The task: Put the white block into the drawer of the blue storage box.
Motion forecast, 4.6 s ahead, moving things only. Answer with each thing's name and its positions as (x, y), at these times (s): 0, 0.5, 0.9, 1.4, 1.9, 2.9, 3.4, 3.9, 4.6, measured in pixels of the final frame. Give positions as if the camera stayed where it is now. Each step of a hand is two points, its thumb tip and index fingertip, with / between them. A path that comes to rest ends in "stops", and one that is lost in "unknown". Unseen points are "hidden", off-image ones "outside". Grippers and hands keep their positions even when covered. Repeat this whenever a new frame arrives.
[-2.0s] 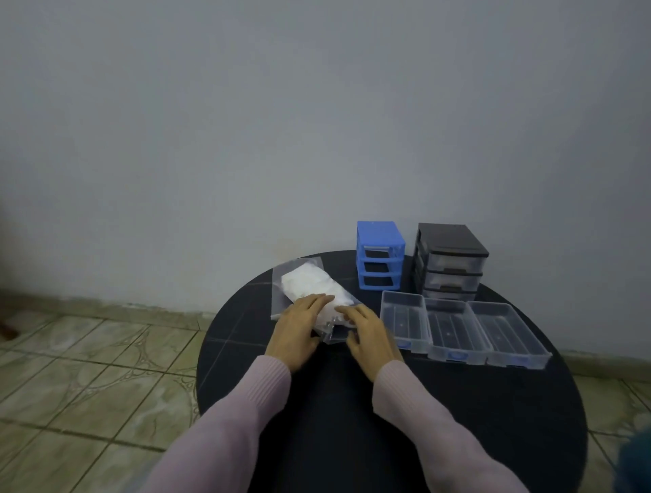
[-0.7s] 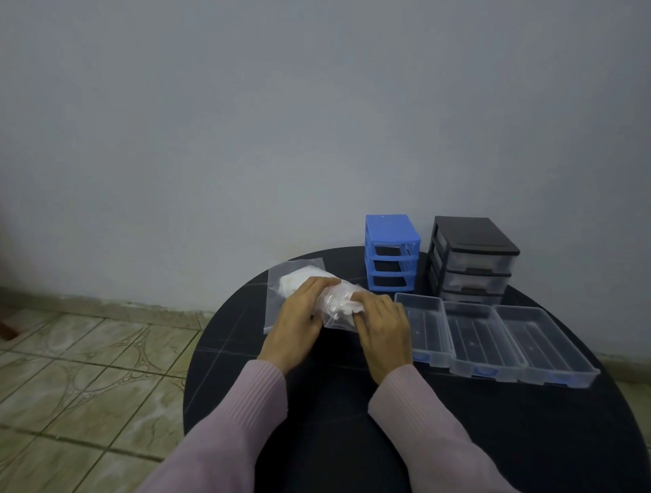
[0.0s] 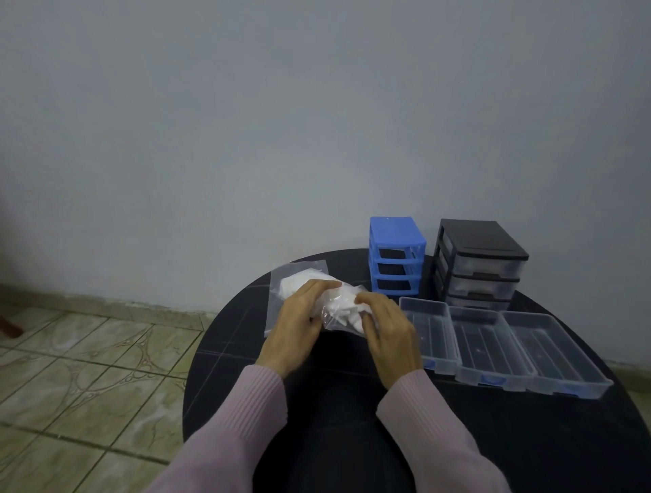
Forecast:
clear plastic bag of cotton pads: (330, 301) (327, 301) (326, 301) (328, 303) (335, 314) (328, 341) stops
stack of white cotton pads: (358, 309) (361, 310) (365, 309) (381, 300) (402, 288) (364, 304) (338, 296) (332, 295) (347, 298)
left hand: (324, 310)/(338, 282) (321, 309)/(337, 285) (326, 308)/(339, 286) (327, 307)/(337, 286) (323, 322)/(343, 296) (355, 298)/(357, 289) (337, 289)/(336, 299) (330, 289)/(333, 285) (338, 293)/(341, 297)
right hand: (363, 310)/(356, 297) (362, 307)/(361, 297) (354, 314)/(359, 295) (380, 294)/(379, 283) (411, 278)/(412, 278) (369, 286)/(364, 288) (386, 278)/(373, 291) (368, 290)/(369, 283) (343, 306)/(352, 293)

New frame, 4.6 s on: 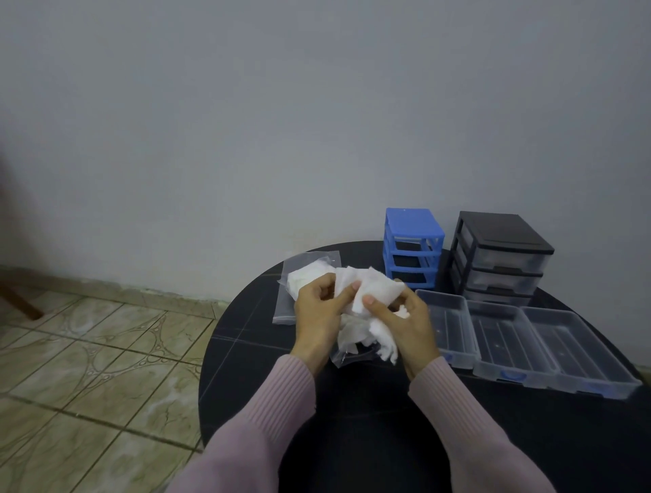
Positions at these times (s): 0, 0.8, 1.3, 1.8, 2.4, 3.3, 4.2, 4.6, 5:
left hand: (355, 282)/(358, 287) (347, 272)/(361, 284) (349, 272)/(366, 273) (344, 276)/(338, 260) (386, 278)/(384, 275) (367, 278)/(376, 278) (357, 274)/(358, 283) (377, 275)/(373, 282) (368, 273)/(361, 293)
right hand: (361, 295)/(370, 283) (362, 293)/(366, 279) (369, 286)/(371, 282) (379, 279)/(393, 273) (381, 282)/(381, 261) (383, 285)/(392, 280) (379, 290)/(382, 283) (388, 282)/(397, 279) (377, 291)/(387, 292)

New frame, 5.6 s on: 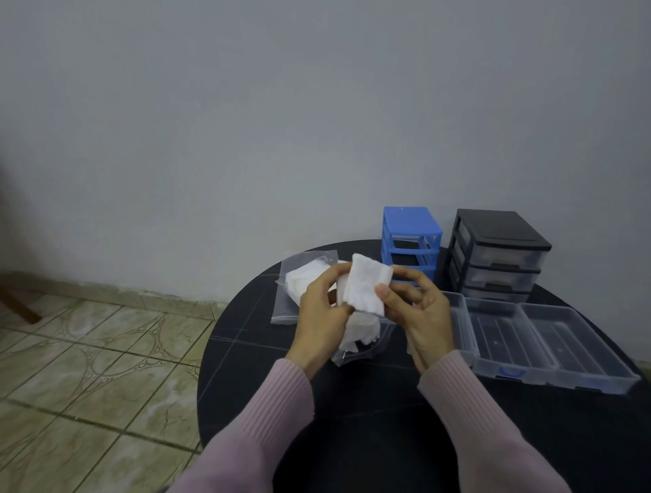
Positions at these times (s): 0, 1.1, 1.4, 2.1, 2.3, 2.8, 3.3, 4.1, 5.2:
clear plastic bag of cotton pads: (354, 325) (354, 325) (354, 325) (354, 325) (354, 325) (342, 310) (342, 295) (345, 295) (348, 299)
stack of white cotton pads: (366, 285) (369, 289) (373, 290) (361, 284) (339, 274) (332, 258) (325, 255) (326, 257) (329, 261)
left hand: (358, 298)/(364, 268) (365, 272)/(372, 271) (371, 277)/(363, 246) (354, 289)/(372, 270) (342, 296)/(349, 259) (367, 324)/(349, 242) (350, 286)/(335, 243) (345, 283)/(334, 245) (347, 286)/(336, 249)
right hand: (376, 288)/(387, 269) (379, 285)/(383, 277) (383, 285)/(394, 276) (380, 298)/(378, 274) (381, 318)/(380, 314) (371, 328)/(374, 324) (369, 339)/(359, 299) (370, 323)/(351, 294) (366, 328)/(364, 317)

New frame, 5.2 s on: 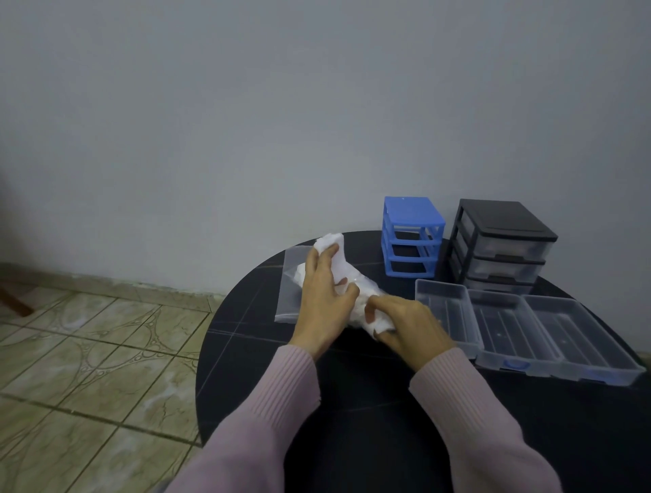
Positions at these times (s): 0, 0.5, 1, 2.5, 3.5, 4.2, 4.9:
stack of white cotton pads: (331, 252) (331, 254) (340, 248) (364, 257) (374, 260) stops
loose bunch of white cotton pads: (380, 317) (403, 288) (419, 272) (420, 269) (416, 279) stops
left hand: (349, 278)/(337, 240) (370, 282)/(342, 240) (385, 268)/(354, 235) (365, 249)/(364, 251) (368, 255)/(369, 251) (386, 281)/(377, 242) (373, 256)/(377, 238)
right hand: (368, 321)/(366, 310) (397, 293)/(407, 287) (426, 270)/(430, 262) (427, 268)/(423, 261) (385, 261)/(383, 256) (389, 258)/(393, 250) (385, 261)/(390, 252)

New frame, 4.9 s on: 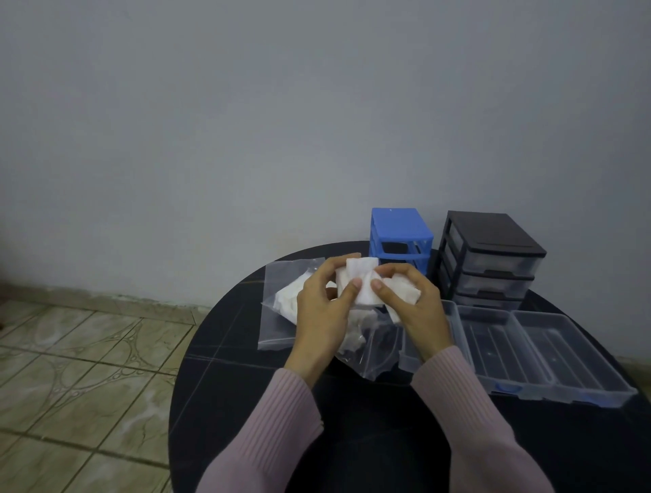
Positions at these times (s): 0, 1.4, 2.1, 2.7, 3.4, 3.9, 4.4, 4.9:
stack of white cotton pads: (361, 281) (355, 267) (334, 276) (342, 285) (348, 275) stops
loose bunch of white cotton pads: (404, 294) (393, 291) (385, 285) (384, 277) (399, 290) (399, 287) (395, 288) (391, 291)
left hand: (358, 276)/(362, 257) (362, 275)/(348, 240) (326, 281)/(343, 285) (340, 280)/(346, 275) (344, 281)/(357, 286) (345, 280)/(356, 257) (340, 267)/(340, 246) (350, 263)/(343, 252)
right hand: (372, 281)/(376, 271) (367, 276)/(368, 250) (376, 281)/(393, 265) (380, 268)/(373, 262) (375, 276)/(385, 280) (369, 276)/(381, 279) (359, 281)/(368, 274) (350, 293)/(361, 269)

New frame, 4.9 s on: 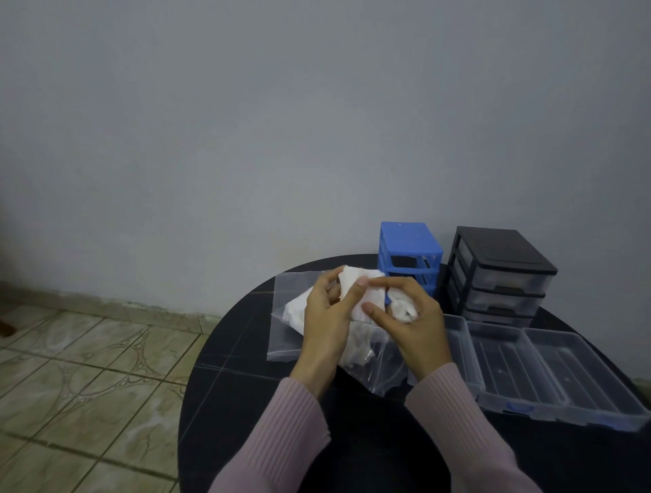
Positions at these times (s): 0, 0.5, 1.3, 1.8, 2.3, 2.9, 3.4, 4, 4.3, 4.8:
loose bunch of white cotton pads: (402, 306) (407, 301) (396, 307) (400, 302) (397, 296) (396, 294) hidden hidden hidden hidden
left hand: (361, 277)/(354, 266) (344, 275)/(341, 263) (351, 295)/(348, 261) (352, 297)/(341, 271) (357, 292)/(345, 277) (358, 284)/(346, 271) (360, 278)/(366, 277) (360, 283)/(369, 280) (365, 273)/(375, 282) (362, 277)/(363, 273)
right hand: (360, 307)/(372, 283) (375, 292)/(393, 280) (386, 301)/(402, 288) (387, 292)/(394, 272) (391, 278)/(385, 282) (377, 291)/(379, 286) (374, 291)/(391, 280) (366, 302)/(396, 286) (364, 302)/(394, 277) (369, 297)/(384, 285)

